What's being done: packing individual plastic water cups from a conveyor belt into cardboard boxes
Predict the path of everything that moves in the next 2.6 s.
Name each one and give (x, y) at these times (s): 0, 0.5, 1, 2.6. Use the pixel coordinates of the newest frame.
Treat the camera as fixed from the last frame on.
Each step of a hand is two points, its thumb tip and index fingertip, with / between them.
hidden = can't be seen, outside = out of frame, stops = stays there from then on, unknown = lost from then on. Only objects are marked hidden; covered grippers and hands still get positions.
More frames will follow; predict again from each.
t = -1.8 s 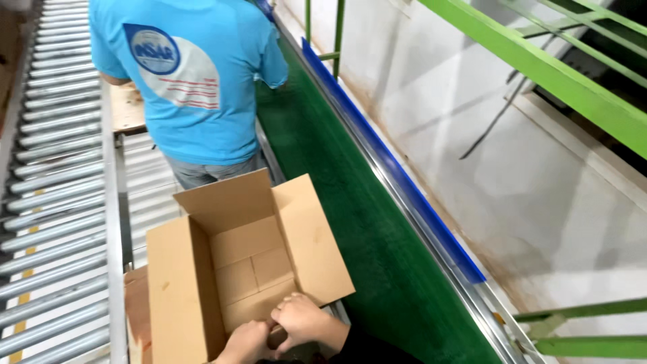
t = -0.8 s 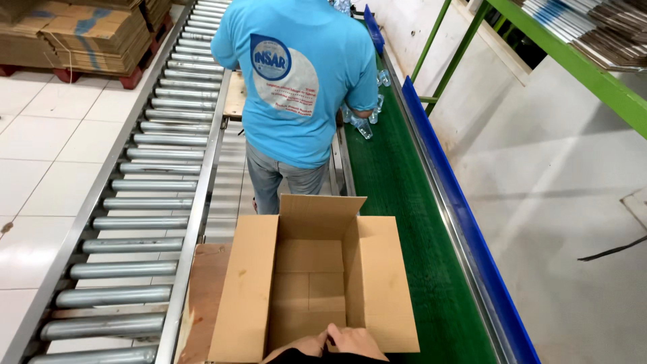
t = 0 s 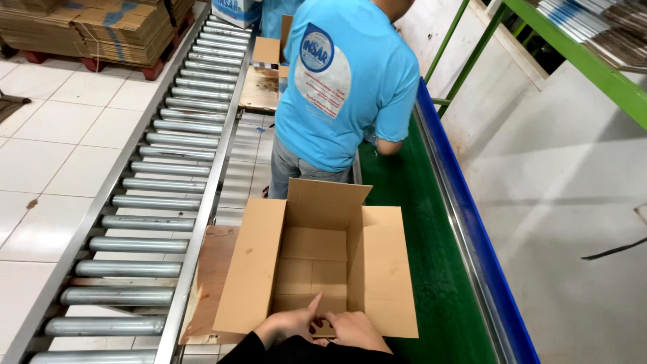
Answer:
left hand: (324, 347)/(318, 292) (319, 350)/(321, 294) (274, 236)/(269, 209) unknown
right hand: (312, 345)/(327, 324) (311, 348)/(324, 323) (310, 344)/(323, 320) (306, 335)/(315, 315)

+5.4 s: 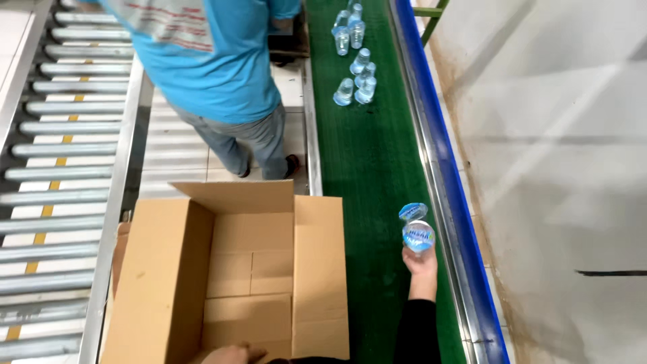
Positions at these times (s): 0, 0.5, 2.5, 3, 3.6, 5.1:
bunch of sealed water cups: (417, 229) (261, 227) (272, 216) stops
bunch of sealed water cups: hidden hidden (383, 207) (364, 227) (235, 217) (235, 219)
bunch of sealed water cups: hidden hidden (381, 167) (391, 196) (366, 216) (265, 254)
left hand: outside/(267, 354) outside/(274, 340) (389, 220)/(380, 206) (366, 246)/(372, 216) (246, 225)/(236, 210) (394, 209)/(392, 195)
right hand: (429, 232)/(422, 235) (255, 221)/(258, 200) unknown

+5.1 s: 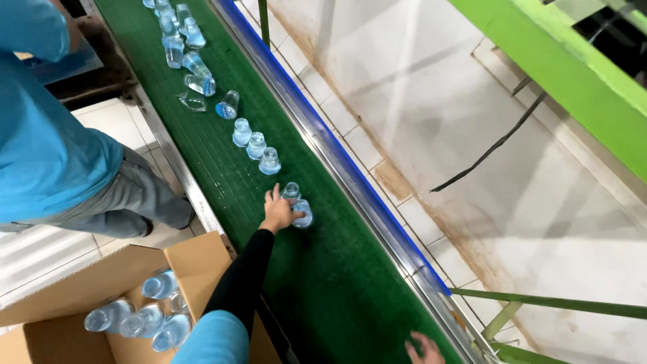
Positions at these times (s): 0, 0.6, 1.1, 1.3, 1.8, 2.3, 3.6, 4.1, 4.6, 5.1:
bunch of sealed water cups: (297, 206) (162, 308) outside (145, 357) (153, 359) (153, 359) (153, 359) (153, 359) (153, 359) hidden
bunch of sealed water cups: (262, 153) (281, 180) (265, 277) outside outside outside hidden hidden hidden hidden
bunch of sealed water cups: (235, 118) (235, 118) (235, 118) (235, 118) (235, 118) (298, 232) outside hidden hidden hidden
clear sealed water cup: (199, 84) (199, 84) (199, 84) (199, 84) (199, 84) (199, 84) (199, 84) (199, 84) (376, 284) (406, 308)
bunch of sealed water cups: hidden hidden hidden hidden hidden hidden (270, 167) (270, 167) (270, 167) (297, 207)
left hand: (305, 217)/(298, 204) (175, 337)/(166, 316) outside outside/(144, 357) outside outside outside outside (337, 191)/(337, 179) (293, 211)/(294, 212)

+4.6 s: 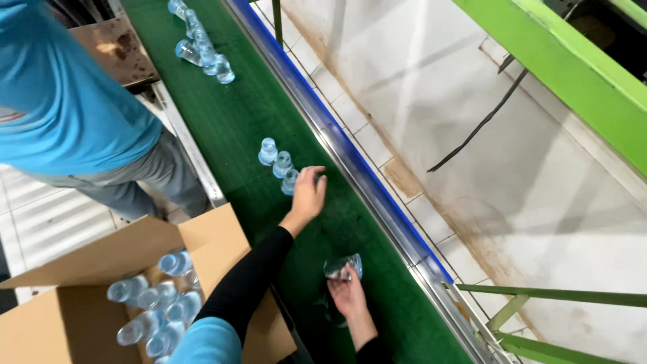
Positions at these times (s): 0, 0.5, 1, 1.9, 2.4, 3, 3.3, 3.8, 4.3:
clear sealed water cup: (343, 268) (377, 311) (367, 254) (404, 324) (404, 324) (455, 328) outside outside hidden
bunch of sealed water cups: (287, 173) (291, 201) (242, 194) (169, 278) hidden hidden hidden hidden hidden
clear sealed water cup: (259, 182) (259, 182) (259, 182) (198, 253) hidden hidden hidden hidden hidden
clear sealed water cup: (268, 152) (268, 152) (268, 152) (268, 152) (357, 265) (438, 310) (294, 272) (186, 299) hidden
bunch of sealed water cups: hidden hidden hidden (243, 157) (243, 157) (243, 157) (243, 157) (243, 157) (308, 251)
left hand: (323, 183)/(324, 171) (287, 203)/(289, 205) (245, 211)/(250, 193) (175, 316)/(159, 286) (149, 340)/(147, 309) (277, 293)/(281, 271) (274, 321)/(255, 268) outside (229, 267)/(218, 247)
right hand: (348, 266)/(342, 269) (379, 312)/(376, 316) (376, 256)/(357, 253) (175, 284)/(182, 266) (354, 282)/(366, 251) (455, 305)/(444, 318) (303, 353)/(289, 309) (171, 352)/(153, 331) (301, 263)/(313, 254)

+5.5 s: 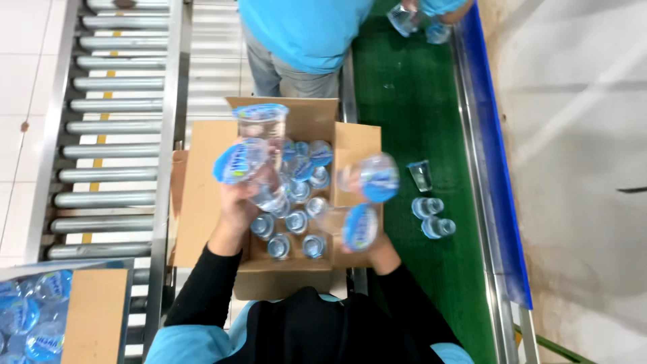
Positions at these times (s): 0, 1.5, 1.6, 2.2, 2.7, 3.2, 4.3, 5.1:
open carton full of water cups: (51, 318) (51, 318) (51, 318) (51, 318) (51, 318) (51, 318) (51, 318) outside
open carton full of water cups: hidden hidden hidden hidden (76, 16) (76, 16) (51, 182) (16, 306)
clear sealed water cup: (420, 175) (433, 265) (449, 264) (307, 198) hidden hidden hidden hidden
bunch of sealed water cups: (433, 217) (463, 322) (460, 322) (434, 219) (307, 205) (299, 199) hidden hidden
left hand: (260, 191)/(258, 152) (444, 265)/(438, 245) (453, 266)/(458, 249) (312, 227)/(324, 203) (288, 166)/(286, 144) (236, 194)/(215, 148) (128, 219)/(109, 215) (119, 328)/(111, 322)
right hand: (348, 208)/(329, 232) (487, 344)/(458, 327) (484, 334)/(457, 317) (410, 235)/(433, 207) (319, 234)/(323, 192) (301, 215)/(289, 200) (308, 275)/(312, 251) (299, 273)/(315, 250)

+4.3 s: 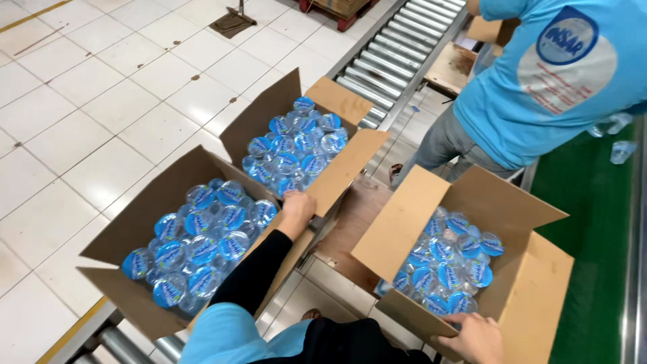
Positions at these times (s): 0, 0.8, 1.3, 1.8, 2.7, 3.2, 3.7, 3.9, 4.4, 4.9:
open carton full of water cups: (192, 246) (137, 318) outside hidden hidden hidden hidden hidden hidden hidden
open carton full of water cups: (295, 150) (238, 210) (143, 309) (190, 302) hidden hidden hidden hidden hidden hidden
left hand: (304, 201)/(295, 190) (249, 273)/(244, 264) outside (350, 269)/(344, 244) unknown
right hand: (434, 339)/(442, 321) (431, 331)/(445, 321) (418, 331)/(442, 330) (418, 330)/(432, 316) unknown

